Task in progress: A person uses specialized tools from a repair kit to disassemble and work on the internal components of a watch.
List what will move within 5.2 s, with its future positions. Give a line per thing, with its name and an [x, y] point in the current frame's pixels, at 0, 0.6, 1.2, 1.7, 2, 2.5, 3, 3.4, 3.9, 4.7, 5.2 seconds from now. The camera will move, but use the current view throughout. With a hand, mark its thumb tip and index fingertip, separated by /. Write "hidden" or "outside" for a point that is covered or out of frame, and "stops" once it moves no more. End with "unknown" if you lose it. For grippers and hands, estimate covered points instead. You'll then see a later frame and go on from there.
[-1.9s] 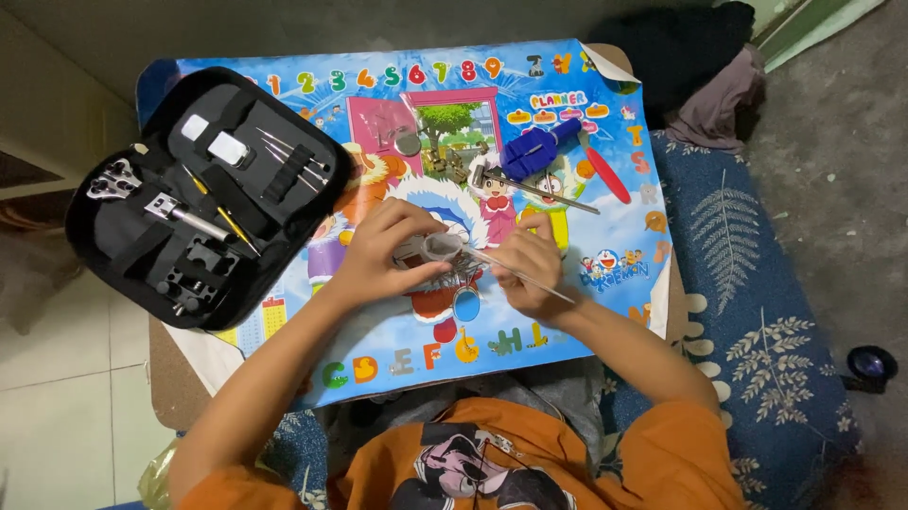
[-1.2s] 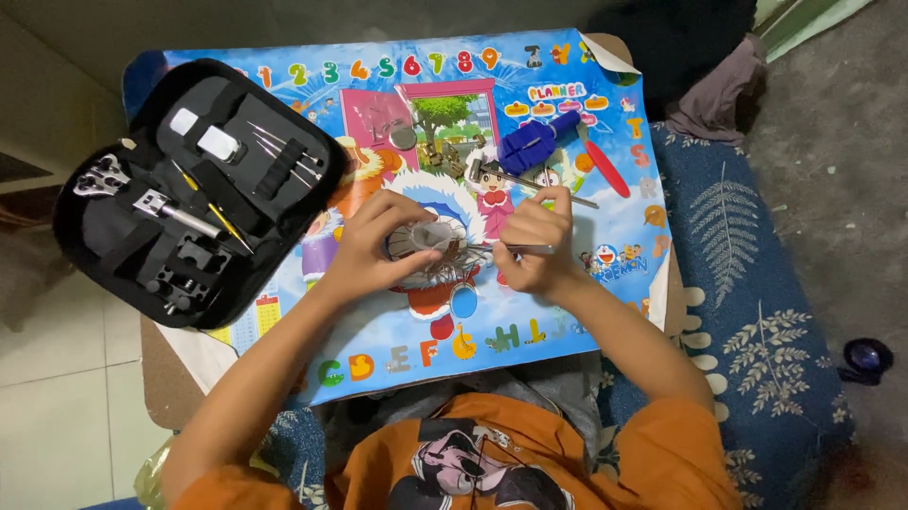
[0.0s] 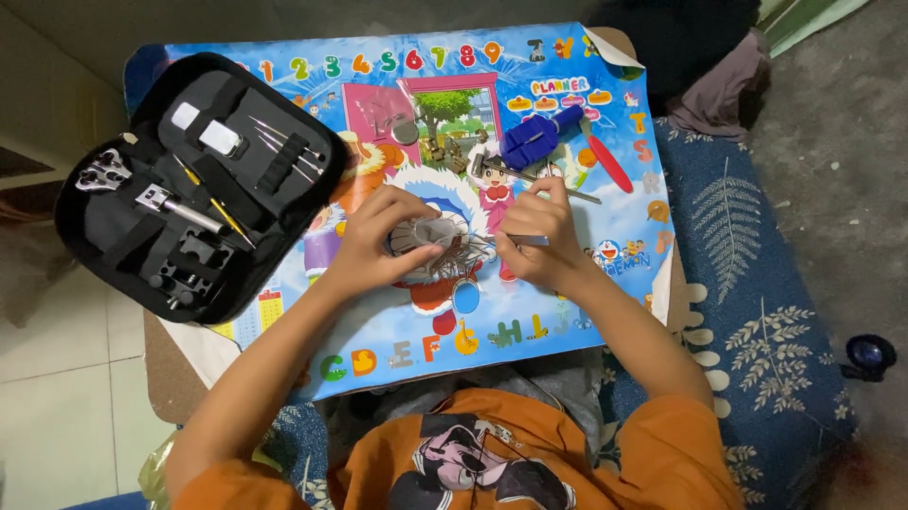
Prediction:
metal tweezers: [514, 241] [525, 228] [536, 248] [538, 243] [550, 249] [528, 245] [528, 240] [528, 232] [535, 223] stops
right hand: [498, 232]/[510, 246] [502, 218]/[510, 239] [513, 247]/[492, 251] [514, 239]/[509, 263] [518, 243]/[532, 262] [499, 235]/[521, 241] [496, 232]/[520, 241] [503, 219]/[530, 239] [508, 210]/[532, 236] stops

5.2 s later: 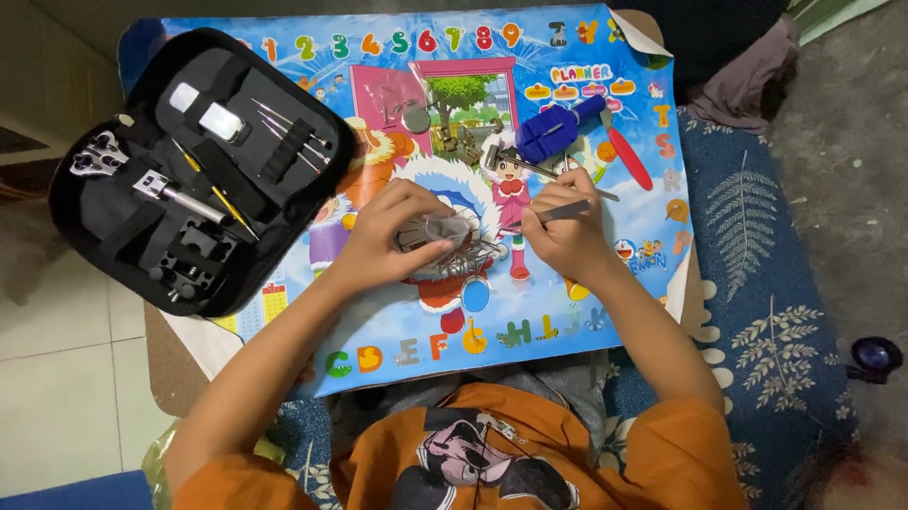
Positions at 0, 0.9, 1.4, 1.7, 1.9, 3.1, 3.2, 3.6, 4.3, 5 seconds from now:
metal tweezers: [552, 215] [583, 229] [547, 253] [566, 236] [575, 233] [550, 261] [553, 262] [555, 271] [553, 269] [548, 261]
small clear plastic container: [437, 229] [440, 237] [447, 245] [439, 240] stops
left hand: [454, 243]/[453, 213] [461, 252]/[459, 222] [466, 264]/[463, 232] [460, 255]/[457, 225] [457, 249]/[453, 218] stops
right hand: [523, 205]/[545, 236] [553, 209]/[548, 242] [520, 246]/[507, 254] [538, 230]/[543, 264] [537, 241]/[554, 266] [522, 262]/[548, 267] [522, 268]/[548, 268] [524, 274]/[549, 269] [522, 272]/[544, 267] [518, 261]/[543, 267]

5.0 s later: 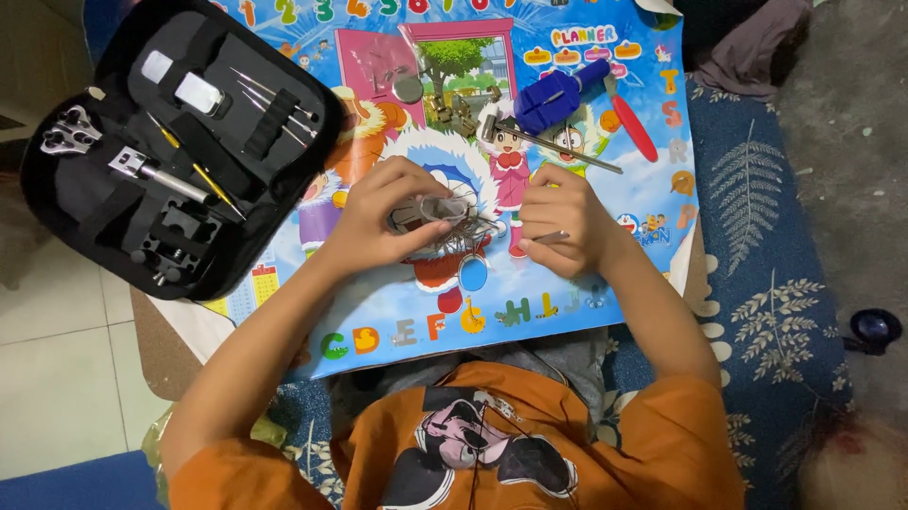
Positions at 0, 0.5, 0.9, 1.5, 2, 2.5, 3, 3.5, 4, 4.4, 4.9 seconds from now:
metal tweezers: [548, 238] [571, 186] [536, 211] [527, 215] [528, 215] [551, 221] [532, 229] stops
left hand: [450, 225]/[450, 197] [461, 237]/[457, 207] [459, 241]/[457, 209] [458, 232]/[455, 215] [453, 224]/[450, 218] [448, 212]/[444, 208] [446, 212]/[442, 211] [446, 212]/[443, 210] [450, 216]/[445, 206] [456, 227]/[449, 204] [455, 225]/[446, 202]
right hand: [516, 239]/[542, 243] [544, 186]/[539, 220] [509, 211]/[497, 228] [498, 211]/[478, 215] [495, 213]/[476, 216] [518, 218]/[526, 227] [497, 225]/[514, 234] [492, 225]/[510, 233] [498, 228]/[512, 236] [493, 235]/[508, 237] [488, 241]/[501, 235]

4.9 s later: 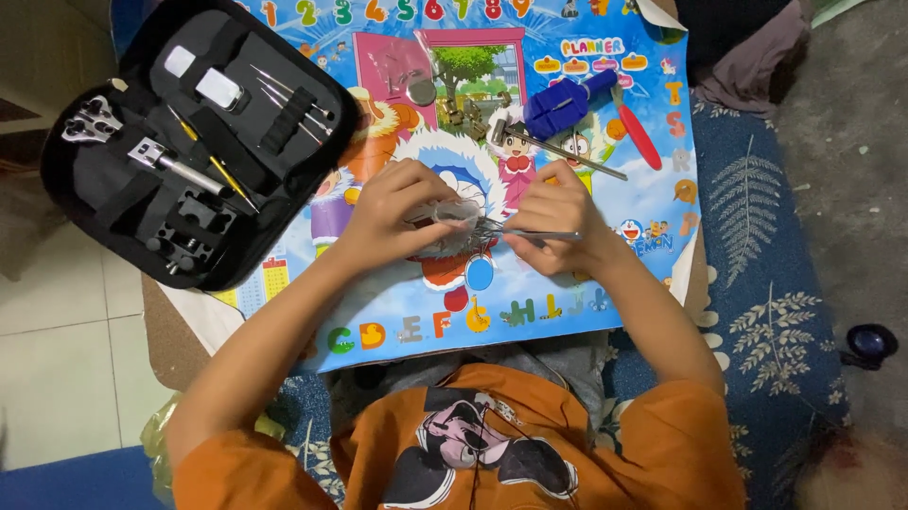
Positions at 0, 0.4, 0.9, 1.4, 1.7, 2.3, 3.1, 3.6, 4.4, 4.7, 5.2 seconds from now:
metal tweezers: [536, 234] [533, 231] [542, 234] [584, 232] [552, 251] [556, 233] [519, 257] [558, 197] [515, 248] [512, 256] [566, 195]
left hand: [466, 222]/[459, 200] [467, 226]/[460, 201] [468, 229]/[462, 202] [471, 240]/[464, 214] [473, 241]/[465, 216] [464, 224]/[458, 201] [463, 220]/[457, 197] [469, 237]/[464, 210] [463, 227]/[458, 203] [466, 228]/[460, 202] [471, 242]/[463, 215]
right hand: [498, 239]/[509, 234] [500, 231]/[510, 233] [509, 235]/[512, 237] [555, 228]/[541, 218] [532, 254]/[512, 239] [513, 238]/[519, 243] [484, 265]/[479, 263] [550, 195]/[533, 220] [477, 257]/[483, 265] [475, 266]/[477, 262] [567, 195]/[552, 229]

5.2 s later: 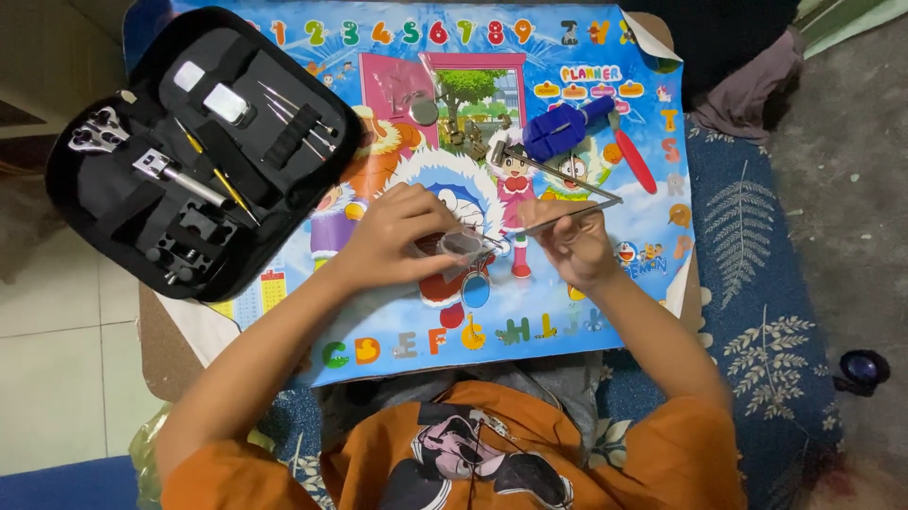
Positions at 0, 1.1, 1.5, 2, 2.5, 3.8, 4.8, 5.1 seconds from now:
metal tweezers: [562, 218] [477, 298] [473, 310] [593, 224] [556, 235] [533, 255] [539, 231] [555, 239]
small clear plastic container: [455, 245] [422, 198] [422, 200] [450, 233] [452, 234] [443, 231] [444, 235] [451, 238]
left hand: [468, 262]/[460, 235] [437, 209]/[430, 191] [437, 209]/[431, 192] [464, 249]/[455, 226] [464, 251]/[457, 227] [460, 245]/[455, 221] [461, 248]/[456, 227] [462, 256]/[455, 231]
right hand: [563, 218]/[548, 250] [437, 290]/[440, 282] [436, 294]/[451, 298] [572, 210]/[551, 240] [537, 234]/[522, 262] [510, 246]/[533, 255] [513, 215]/[526, 240] [533, 222]/[526, 245]

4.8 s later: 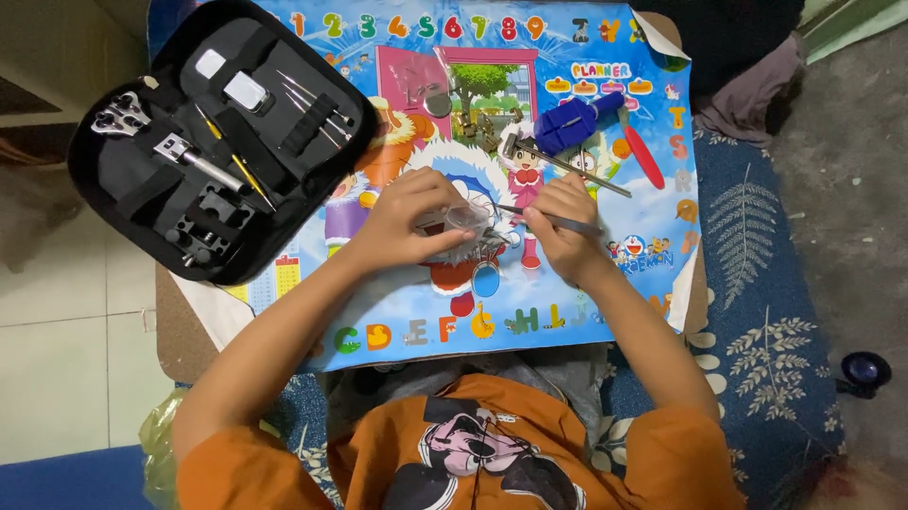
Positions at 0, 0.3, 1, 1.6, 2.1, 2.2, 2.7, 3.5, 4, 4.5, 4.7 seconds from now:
metal tweezers: [550, 220] [567, 227] [555, 264] [550, 259] [569, 245] [561, 251] [554, 254] [555, 253] [594, 227] [586, 228] [577, 248]
small clear plastic container: [458, 221] [465, 224] [476, 235] [475, 241] [471, 239] [473, 240] [475, 241] [476, 240] [475, 239] [476, 237] [469, 230]
left hand: [474, 234]/[470, 214] [475, 242]/[469, 218] [483, 252]/[473, 229] [480, 242]/[469, 235] [476, 234]/[461, 233] [476, 237]/[462, 232] [478, 240]/[467, 232] [481, 242]/[470, 232] [480, 248]/[470, 233] [481, 247]/[470, 230] [475, 239]/[465, 222]
right hand: [525, 203]/[537, 229] [546, 210]/[537, 234] [528, 247]/[524, 268] [521, 250]/[524, 265] [543, 232]/[556, 249] [534, 239]/[551, 252] [526, 243]/[543, 250] [528, 241]/[540, 250] [568, 218]/[561, 255] [561, 223]/[560, 255] [544, 239]/[557, 255]

